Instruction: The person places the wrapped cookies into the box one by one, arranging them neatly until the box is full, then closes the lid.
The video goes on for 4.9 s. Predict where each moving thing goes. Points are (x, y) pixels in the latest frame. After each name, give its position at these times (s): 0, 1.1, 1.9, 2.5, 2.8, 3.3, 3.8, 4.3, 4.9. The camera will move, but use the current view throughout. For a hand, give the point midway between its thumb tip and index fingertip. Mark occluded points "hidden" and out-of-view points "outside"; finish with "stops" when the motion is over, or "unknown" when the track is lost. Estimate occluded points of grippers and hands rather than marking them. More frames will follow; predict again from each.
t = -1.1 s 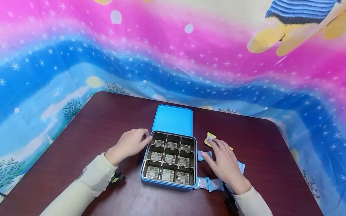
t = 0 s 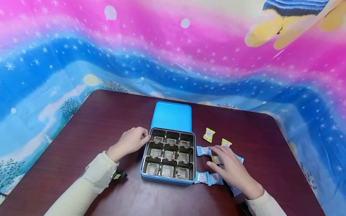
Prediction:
blue wrapped cookie: (215, 178) (215, 178) (215, 178) (215, 178) (215, 178) (217, 178) (219, 173) (218, 168) (216, 162)
right hand: (210, 156) (215, 173) (218, 179) (218, 181) (218, 181) (220, 181) (222, 177) (221, 171) (219, 166)

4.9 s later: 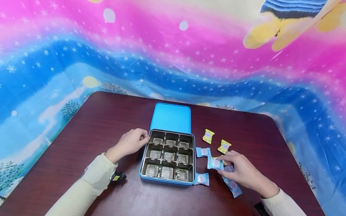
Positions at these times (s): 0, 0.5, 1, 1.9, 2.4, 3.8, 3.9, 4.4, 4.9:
blue wrapped cookie: (215, 163) (210, 163) (201, 164) (190, 166) (188, 168) (186, 173) stops
right hand: (219, 167) (214, 165) (205, 167) (194, 168) (192, 170) (190, 175) stops

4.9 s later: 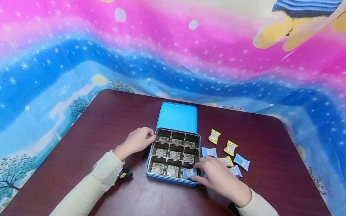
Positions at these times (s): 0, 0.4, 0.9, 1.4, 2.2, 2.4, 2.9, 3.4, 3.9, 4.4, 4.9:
right hand: (194, 174) (194, 172) (198, 169) (202, 166) (207, 164) (209, 164) (214, 161) (219, 160) (221, 159) (225, 160) (232, 165)

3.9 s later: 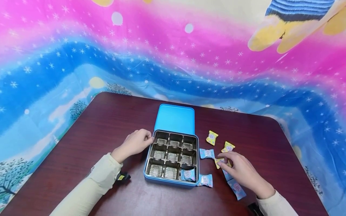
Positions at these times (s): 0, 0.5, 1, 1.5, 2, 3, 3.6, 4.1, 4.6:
blue wrapped cookie: (228, 175) (228, 175) (228, 175) (228, 175) (231, 173) (230, 174) (231, 174) (229, 171) (225, 167)
right hand: (219, 161) (223, 161) (230, 166) (235, 171) (235, 173) (233, 174) (234, 177) (233, 175) (230, 171)

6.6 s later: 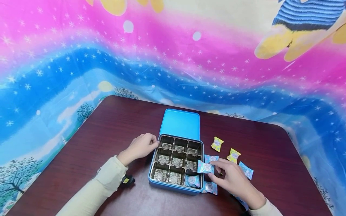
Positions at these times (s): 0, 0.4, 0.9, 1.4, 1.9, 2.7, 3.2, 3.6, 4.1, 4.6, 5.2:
blue wrapped cookie: (206, 167) (202, 170) (195, 171) (190, 173) (184, 174) (178, 175) (178, 176) (178, 176) (179, 172) (178, 166) (179, 166)
blue tin box with compartment tray: (177, 163) (177, 163) (177, 163) (177, 163) (177, 163) (177, 163) (177, 163) (177, 163) (178, 160) (177, 154) (177, 155)
left hand: (157, 146) (157, 145) (157, 146) (157, 146) (157, 145) (157, 145) (157, 145) (156, 146) (156, 143) (159, 139) (159, 138)
right hand: (211, 172) (206, 173) (200, 174) (194, 177) (189, 177) (184, 177) (182, 177) (182, 177) (183, 172) (181, 166) (180, 166)

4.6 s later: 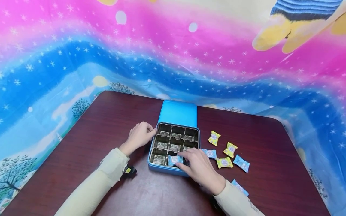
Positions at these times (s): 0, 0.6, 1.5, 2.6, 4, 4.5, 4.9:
right hand: (178, 161) (177, 160) (179, 166) (201, 158) (228, 157) (234, 159) (238, 161)

